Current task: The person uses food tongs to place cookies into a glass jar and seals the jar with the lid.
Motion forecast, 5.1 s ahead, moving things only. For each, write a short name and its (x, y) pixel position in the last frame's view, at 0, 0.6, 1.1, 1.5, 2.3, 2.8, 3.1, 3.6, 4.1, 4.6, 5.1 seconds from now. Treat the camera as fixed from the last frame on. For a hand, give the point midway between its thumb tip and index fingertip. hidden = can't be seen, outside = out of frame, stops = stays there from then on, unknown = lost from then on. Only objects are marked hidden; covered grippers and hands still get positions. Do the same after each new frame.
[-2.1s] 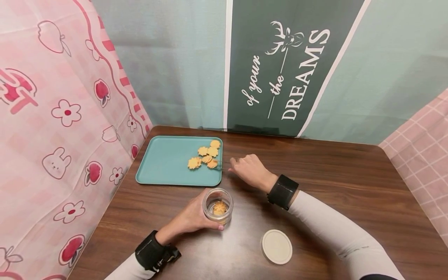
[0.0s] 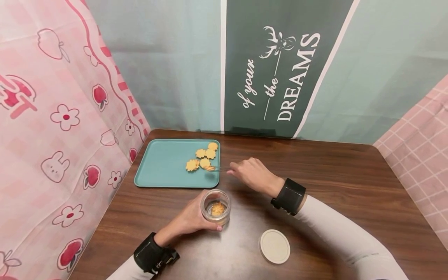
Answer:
metal food tongs: (224, 170) (233, 170) (236, 176) (238, 186) (242, 200) (241, 198) (243, 192) (241, 178) (236, 171) (231, 169) (227, 168)
golden-brown flower-shaped cookie: (211, 169) (216, 168) (216, 173) (216, 183) (218, 199) (216, 208) stops
right hand: (237, 174) (248, 177) (254, 183) (257, 194) (263, 210) (261, 208) (260, 202) (254, 186) (249, 179) (244, 177) (239, 176)

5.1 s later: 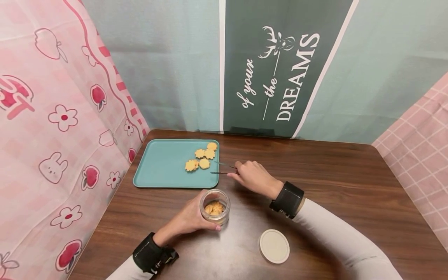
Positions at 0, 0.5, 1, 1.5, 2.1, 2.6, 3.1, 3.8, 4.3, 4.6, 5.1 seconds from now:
metal food tongs: (226, 169) (224, 169) (220, 170) (217, 168) (216, 169) (215, 168) (215, 168) (219, 168) (221, 168) (222, 167) (226, 168)
right hand: (238, 176) (235, 176) (231, 177) (229, 176) (228, 177) (226, 177) (224, 175) (228, 176) (232, 176) (234, 176) (237, 177)

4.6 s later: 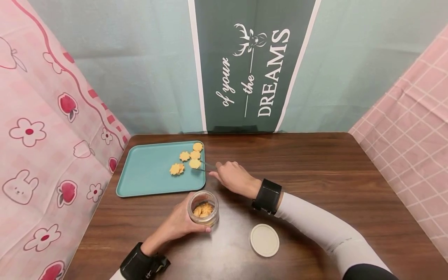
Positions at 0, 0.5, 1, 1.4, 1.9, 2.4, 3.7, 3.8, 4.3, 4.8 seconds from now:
metal food tongs: (206, 168) (210, 168) (213, 169) (215, 171) (218, 179) (221, 187) (227, 205) (227, 206) (226, 200) (227, 194)
yellow flower-shaped cookie: (195, 163) (197, 163) (199, 164) (198, 166) (198, 174) (199, 182) (204, 202) (206, 208) stops
right hand: (219, 175) (222, 176) (226, 177) (230, 181) (233, 189) (237, 199) (244, 214) (243, 215) (241, 211) (241, 205)

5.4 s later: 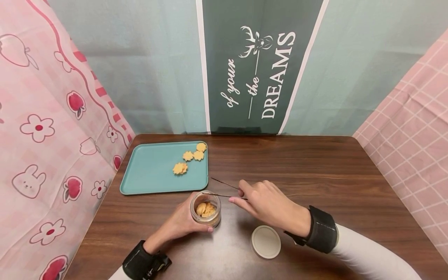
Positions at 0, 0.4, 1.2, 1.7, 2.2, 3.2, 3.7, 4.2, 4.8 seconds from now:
metal food tongs: (227, 191) (227, 189) (220, 174) (217, 169) (213, 167) (203, 167) (199, 168) (198, 169) (195, 170)
right hand: (240, 201) (240, 199) (234, 185) (231, 180) (227, 177) (213, 175) (210, 174) (208, 175) (203, 175)

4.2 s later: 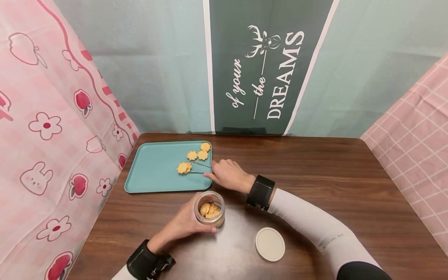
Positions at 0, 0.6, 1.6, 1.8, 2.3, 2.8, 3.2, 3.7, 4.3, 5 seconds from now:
metal food tongs: (202, 169) (199, 170) (197, 168) (197, 168) (199, 168) (204, 169) (206, 169) (210, 170) (215, 171) (221, 174)
yellow flower-shaped cookie: (183, 167) (183, 167) (183, 165) (183, 166) (186, 166) (191, 166) (193, 164) (196, 166) (200, 168) (204, 170)
right hand: (213, 175) (207, 175) (203, 174) (204, 174) (207, 174) (213, 176) (217, 176) (222, 177) (228, 180) (236, 184)

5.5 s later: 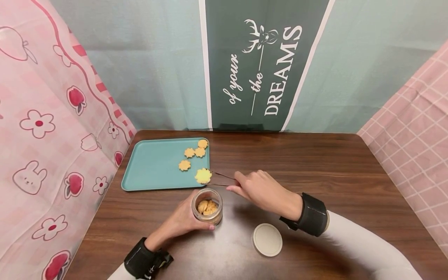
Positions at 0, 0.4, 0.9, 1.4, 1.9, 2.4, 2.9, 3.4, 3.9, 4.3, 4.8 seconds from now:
metal food tongs: (223, 180) (226, 188) (230, 199) (231, 200) (230, 195) (227, 181) (222, 172) (211, 168) (205, 166) (203, 165) (200, 165)
yellow flower-shaped cookie: (203, 176) (204, 183) (207, 195) (210, 205) stops
right hand: (240, 191) (240, 197) (247, 210) (246, 209) (245, 205) (241, 191) (236, 182) (225, 177) (220, 175) (216, 173) (213, 172)

